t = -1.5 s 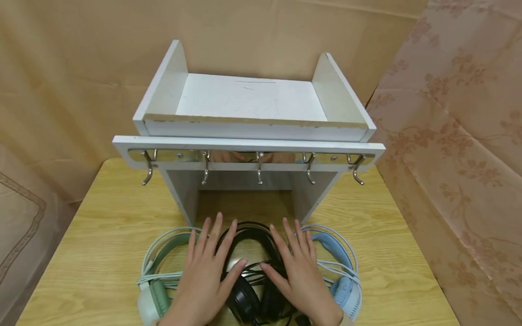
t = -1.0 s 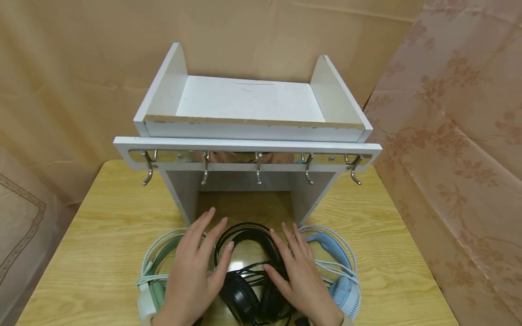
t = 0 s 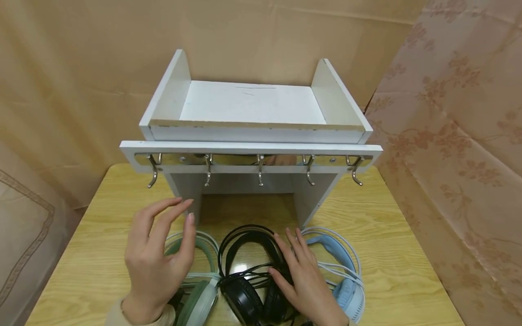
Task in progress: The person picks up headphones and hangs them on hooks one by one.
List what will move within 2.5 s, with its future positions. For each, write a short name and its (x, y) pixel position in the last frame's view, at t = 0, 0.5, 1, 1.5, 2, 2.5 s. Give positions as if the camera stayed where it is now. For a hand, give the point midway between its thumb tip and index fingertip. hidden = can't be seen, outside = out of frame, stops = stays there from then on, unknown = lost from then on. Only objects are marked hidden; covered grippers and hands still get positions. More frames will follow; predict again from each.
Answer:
left hand: (191, 210) (174, 192) (163, 175) (157, 158) (166, 146) (164, 139)

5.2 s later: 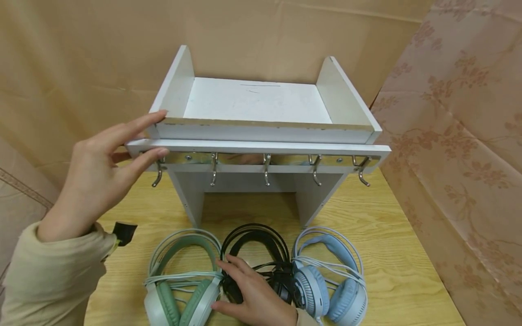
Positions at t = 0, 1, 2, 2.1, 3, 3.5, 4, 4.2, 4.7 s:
mint green headphones: (184, 279) (184, 279) (183, 279) (183, 278) (180, 281) (177, 281) (176, 279) (176, 278) (172, 276)
right hand: (214, 281) (194, 292) (191, 310) (193, 310) (190, 313) (188, 312) (193, 303) (191, 307) (189, 317)

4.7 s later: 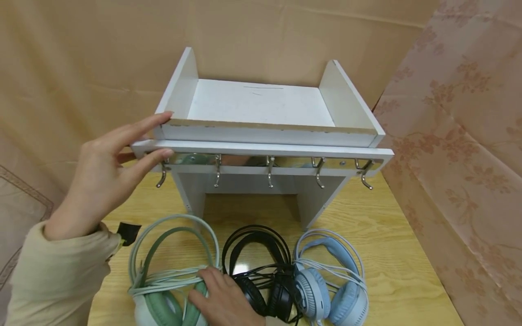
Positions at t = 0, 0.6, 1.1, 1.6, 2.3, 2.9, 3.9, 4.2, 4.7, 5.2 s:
mint green headphones: (174, 276) (173, 271) (173, 268) (172, 263) (169, 256) (172, 249) (176, 240) (178, 233) stops
right hand: (190, 317) (192, 313) (190, 313) (189, 306) (195, 285) (205, 277) (211, 268) (213, 264) stops

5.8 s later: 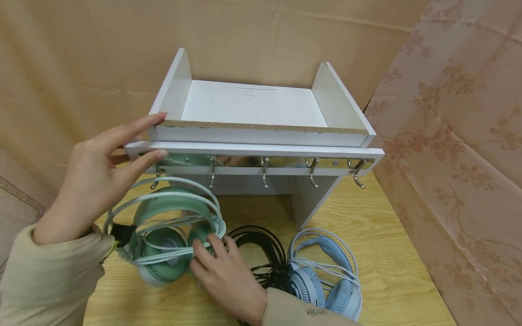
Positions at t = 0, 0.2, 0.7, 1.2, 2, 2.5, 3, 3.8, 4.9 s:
mint green headphones: (167, 233) (166, 232) (167, 226) (167, 221) (168, 217) (170, 215) stops
right hand: (199, 262) (198, 261) (199, 259) (194, 255) (191, 256) (191, 260) (197, 260) (210, 267) (238, 266)

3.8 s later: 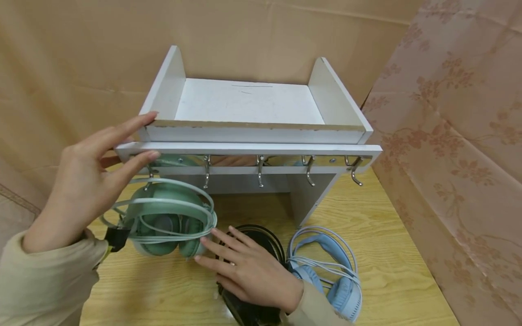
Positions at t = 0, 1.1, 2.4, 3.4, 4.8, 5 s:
black headphones: (259, 254) (259, 254) (259, 254) (259, 254) (247, 271) (247, 272)
right hand: (206, 269) (235, 267) (254, 267) (264, 273) stops

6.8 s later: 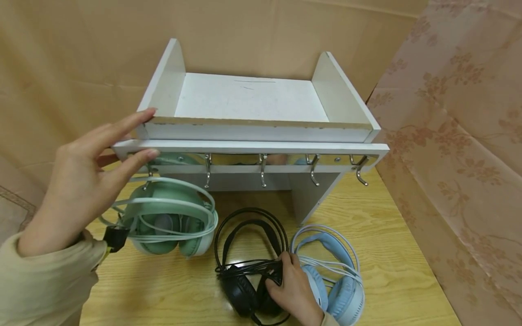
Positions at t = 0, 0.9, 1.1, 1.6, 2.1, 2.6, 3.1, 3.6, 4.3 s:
black headphones: (251, 264) (252, 260) (251, 258) (252, 255) (255, 252) (257, 250) (258, 250) (261, 248) (268, 245)
right hand: (272, 269) (273, 268) (272, 268) (273, 266) (277, 263) (280, 263) (282, 262) (284, 260) (289, 258)

